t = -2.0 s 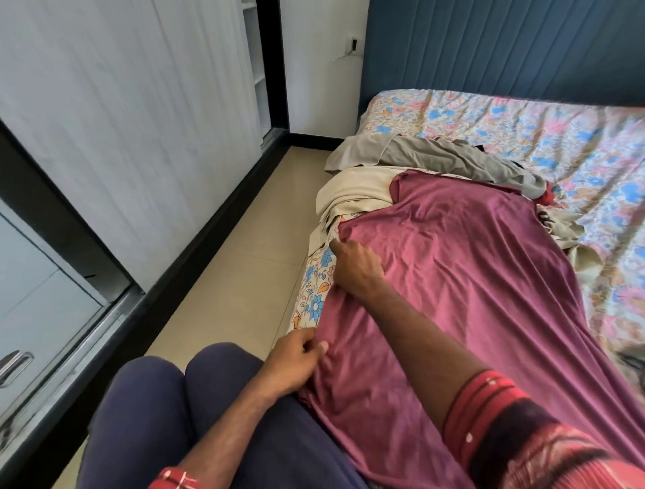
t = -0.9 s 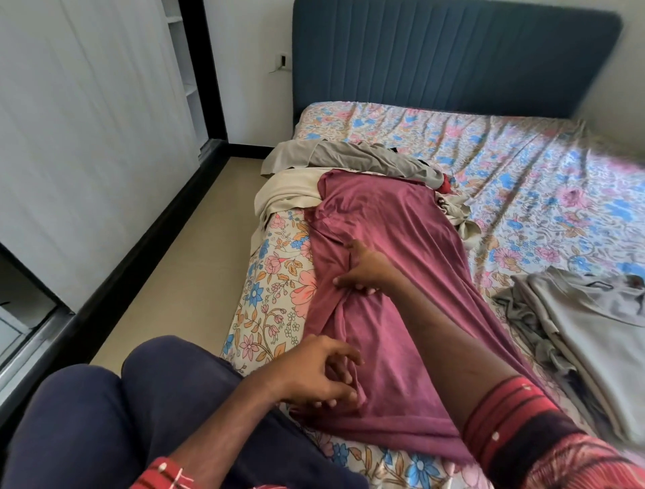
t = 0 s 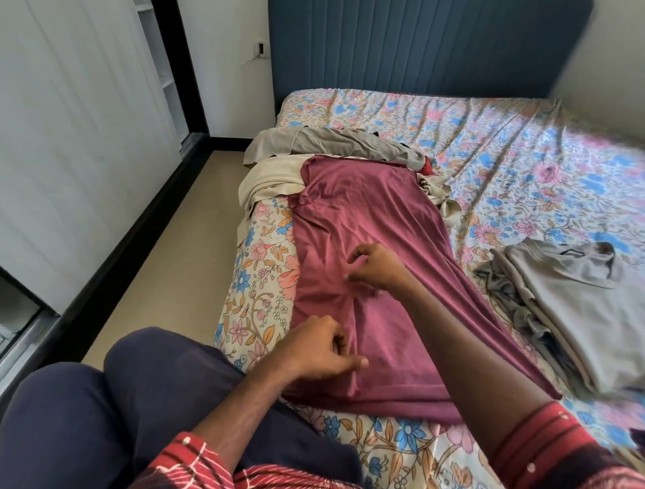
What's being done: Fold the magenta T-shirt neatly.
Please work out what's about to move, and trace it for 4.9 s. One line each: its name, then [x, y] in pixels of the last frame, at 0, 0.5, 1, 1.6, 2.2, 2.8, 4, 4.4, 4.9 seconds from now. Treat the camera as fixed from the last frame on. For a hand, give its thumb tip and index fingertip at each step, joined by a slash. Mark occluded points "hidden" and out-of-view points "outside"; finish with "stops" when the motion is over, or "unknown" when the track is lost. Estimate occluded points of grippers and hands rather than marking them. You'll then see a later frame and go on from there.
magenta T-shirt: [378, 277] [381, 269] [384, 268] [365, 273] [359, 272] [353, 275] [349, 237] stops
left hand: [369, 362]/[344, 360] [464, 289]/[480, 277] [478, 307]/[492, 307] [369, 308]/[374, 307] [356, 302]/[367, 296] [286, 368]/[312, 351] [294, 270]/[295, 275] [315, 304]/[305, 286] [306, 309]/[313, 293]
right hand: [351, 273]/[352, 263] [452, 221]/[439, 220] [440, 245]/[437, 232] [366, 241]/[367, 237] [372, 380]/[368, 365] [437, 380]/[397, 355] [409, 278]/[411, 277] [410, 318]/[412, 298] [413, 313]/[398, 295]

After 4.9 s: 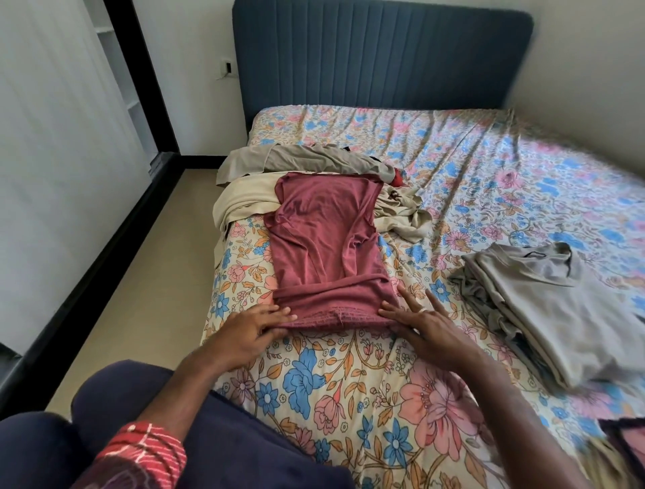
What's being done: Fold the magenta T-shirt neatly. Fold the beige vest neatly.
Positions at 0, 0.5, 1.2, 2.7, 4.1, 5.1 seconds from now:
magenta T-shirt: [328, 252] [354, 373] [345, 239] [337, 189] [317, 259] outside
left hand: [287, 332]/[294, 314] [265, 395]/[269, 415] [298, 220]/[297, 222] [261, 216]/[273, 206] [274, 255]/[270, 246] [502, 226]/[498, 223]
right hand: [393, 327]/[378, 309] [428, 383]/[432, 403] [388, 218]/[386, 221] [327, 266]/[319, 264] [369, 240]/[365, 237] [526, 253]/[549, 249]

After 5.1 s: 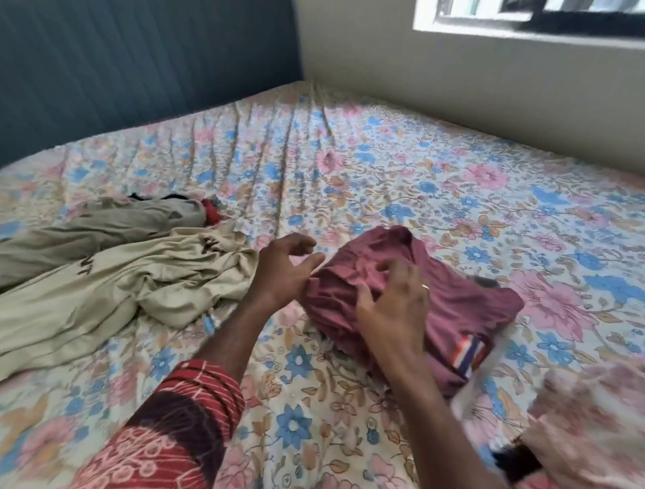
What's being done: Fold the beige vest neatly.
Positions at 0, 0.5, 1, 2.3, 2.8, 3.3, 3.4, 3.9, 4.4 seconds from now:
magenta T-shirt: [418, 302] [248, 407] stops
beige vest: [81, 297] [81, 297] [81, 297] [75, 342] [36, 266] [121, 455] [126, 447] [128, 482] outside
crumpled beige garment: [192, 277] [160, 286] [125, 296] [59, 294] outside hidden hidden hidden hidden
left hand: [313, 257]/[308, 254] [105, 298]/[108, 311] [138, 313]/[157, 329] outside [117, 301]/[124, 289] outside outside outside outside
right hand: [347, 283]/[366, 266] [211, 274]/[210, 256] [167, 335]/[166, 347] [202, 244]/[195, 235] outside outside outside [109, 473]/[114, 398] outside

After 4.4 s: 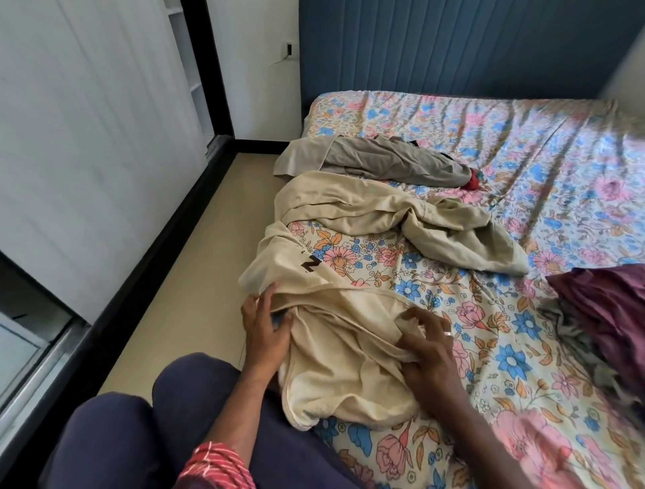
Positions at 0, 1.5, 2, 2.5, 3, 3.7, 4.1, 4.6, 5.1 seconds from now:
beige vest: [338, 343] [310, 244] [307, 204] [271, 120] [340, 147] [271, 149] [236, 150] [256, 147] [300, 46]
left hand: [289, 313]/[283, 289] [182, 83]/[185, 119] [133, 31]/[138, 72] outside outside outside outside outside outside
right hand: [391, 353]/[385, 342] [424, 159]/[438, 154] [424, 79]/[416, 63] outside outside [373, 97]/[368, 80] [391, 124]/[381, 128] outside outside

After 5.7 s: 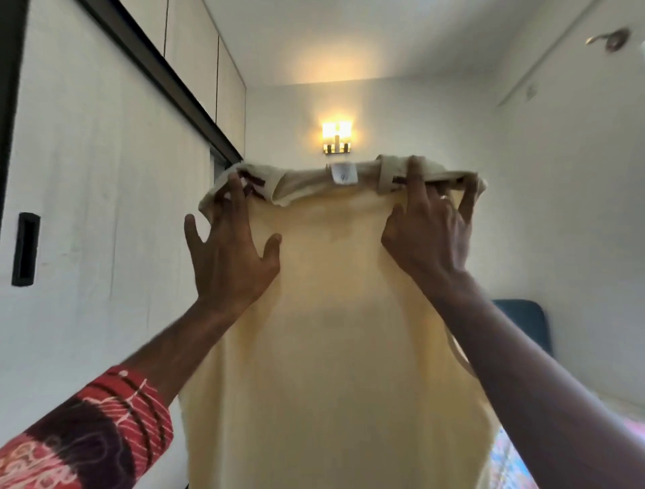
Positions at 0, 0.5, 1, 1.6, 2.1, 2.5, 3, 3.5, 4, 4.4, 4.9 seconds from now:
beige vest: [338, 348] [376, 480] outside outside outside outside outside outside outside outside outside
left hand: [276, 235]/[228, 174] [321, 405]/[297, 350] outside/[319, 455] outside outside outside outside outside outside outside outside
right hand: [404, 211]/[423, 154] [443, 379]/[422, 339] outside/[413, 468] outside outside outside outside outside outside outside outside

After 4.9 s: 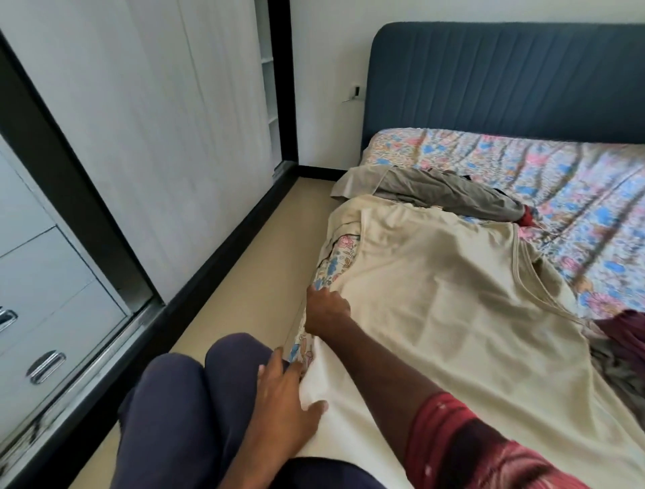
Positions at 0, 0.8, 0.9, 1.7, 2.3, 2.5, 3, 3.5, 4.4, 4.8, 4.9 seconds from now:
beige vest: [453, 338] [479, 362] [484, 364] [477, 369] [500, 365] [496, 364] [484, 358] [452, 359] [440, 319] [441, 306] [441, 304]
left hand: [324, 394]/[304, 362] [423, 393]/[427, 377] [459, 416]/[465, 394] [536, 339]/[547, 335] [565, 310]/[565, 303] [553, 311]/[553, 301] [514, 299]/[506, 285] [449, 315]/[443, 298] [432, 270]/[429, 260] [476, 293]/[472, 271] [473, 287]/[470, 271]
right hand: [311, 316]/[312, 295] [395, 305]/[396, 276] [421, 319]/[421, 292] [622, 434]/[633, 426] outside outside [583, 460]/[580, 430] [488, 430]/[493, 411] [492, 219]/[503, 244] [468, 210]/[477, 209] [453, 217]/[454, 213]

